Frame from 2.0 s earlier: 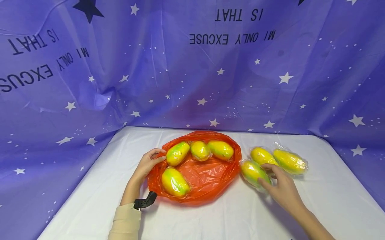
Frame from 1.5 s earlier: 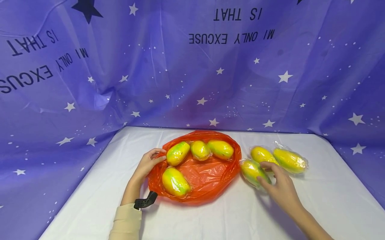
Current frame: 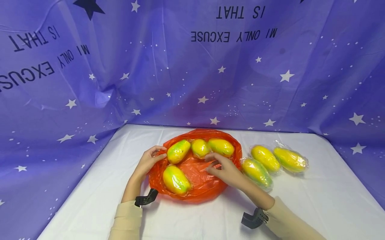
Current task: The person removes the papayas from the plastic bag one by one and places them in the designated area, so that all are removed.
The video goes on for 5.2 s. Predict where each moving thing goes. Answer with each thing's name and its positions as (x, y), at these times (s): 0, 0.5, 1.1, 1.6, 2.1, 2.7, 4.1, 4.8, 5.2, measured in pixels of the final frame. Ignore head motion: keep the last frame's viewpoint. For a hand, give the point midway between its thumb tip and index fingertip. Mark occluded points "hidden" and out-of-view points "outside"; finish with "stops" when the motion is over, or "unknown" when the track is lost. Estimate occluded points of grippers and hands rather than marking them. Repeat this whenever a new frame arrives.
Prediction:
plastic-wrapped yellow-green papaya: (177, 180) (177, 180) (177, 180) (175, 180) (178, 178) (189, 171) (216, 167) (235, 162) (246, 160)
right hand: (203, 165) (192, 166) (177, 172) (173, 174) (176, 172) (188, 163) (218, 160) (239, 155) (250, 153)

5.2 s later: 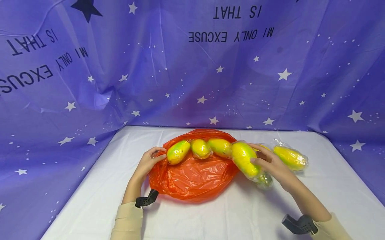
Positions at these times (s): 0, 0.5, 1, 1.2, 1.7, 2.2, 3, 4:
plastic-wrapped yellow-green papaya: (246, 159) (259, 157) (274, 155) (280, 154) (290, 151) (302, 148) hidden (318, 159)
right hand: (249, 153) (264, 150) (280, 149) (287, 149) (298, 146) (309, 146) unknown

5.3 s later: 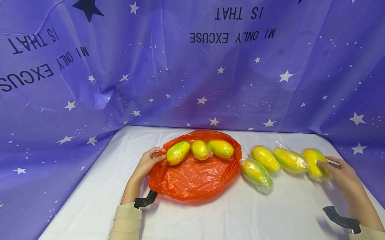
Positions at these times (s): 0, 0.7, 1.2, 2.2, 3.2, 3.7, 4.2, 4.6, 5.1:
right hand: (324, 158) (321, 152) (299, 152) (246, 149) (222, 145) stops

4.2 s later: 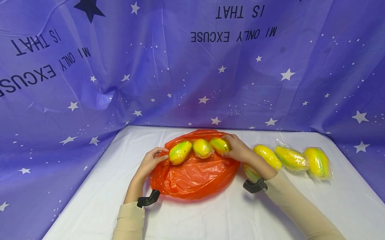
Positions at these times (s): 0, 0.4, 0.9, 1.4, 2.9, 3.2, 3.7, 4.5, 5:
long plastic-wrapped yellow papaya: (221, 147) (221, 146) (222, 147) (223, 147) (224, 152) (225, 153) (231, 156) (244, 162) (255, 163)
right hand: (221, 147) (222, 146) (223, 145) (224, 143) (231, 150) (233, 153) (243, 158) (258, 166) (270, 170)

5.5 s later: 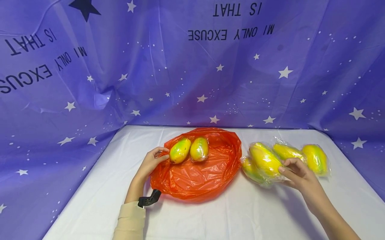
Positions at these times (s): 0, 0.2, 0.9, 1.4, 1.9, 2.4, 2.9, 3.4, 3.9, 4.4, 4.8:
long plastic-wrapped yellow papaya: (266, 161) (272, 162) (285, 169) (285, 175) (284, 176) (287, 181) stops
right hand: (282, 169) (289, 171) (302, 177) (304, 182) (301, 184) (303, 186) (303, 187) (302, 186) (307, 179) (305, 167) (288, 163)

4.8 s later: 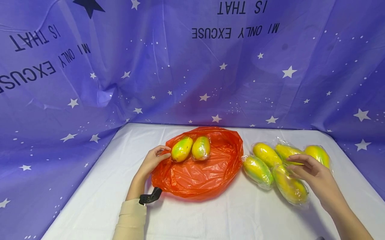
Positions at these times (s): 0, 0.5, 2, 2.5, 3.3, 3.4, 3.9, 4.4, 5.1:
right hand: (290, 164) (267, 158) (219, 149) (209, 147) (197, 145) (197, 146) (199, 147) (201, 149) (206, 151)

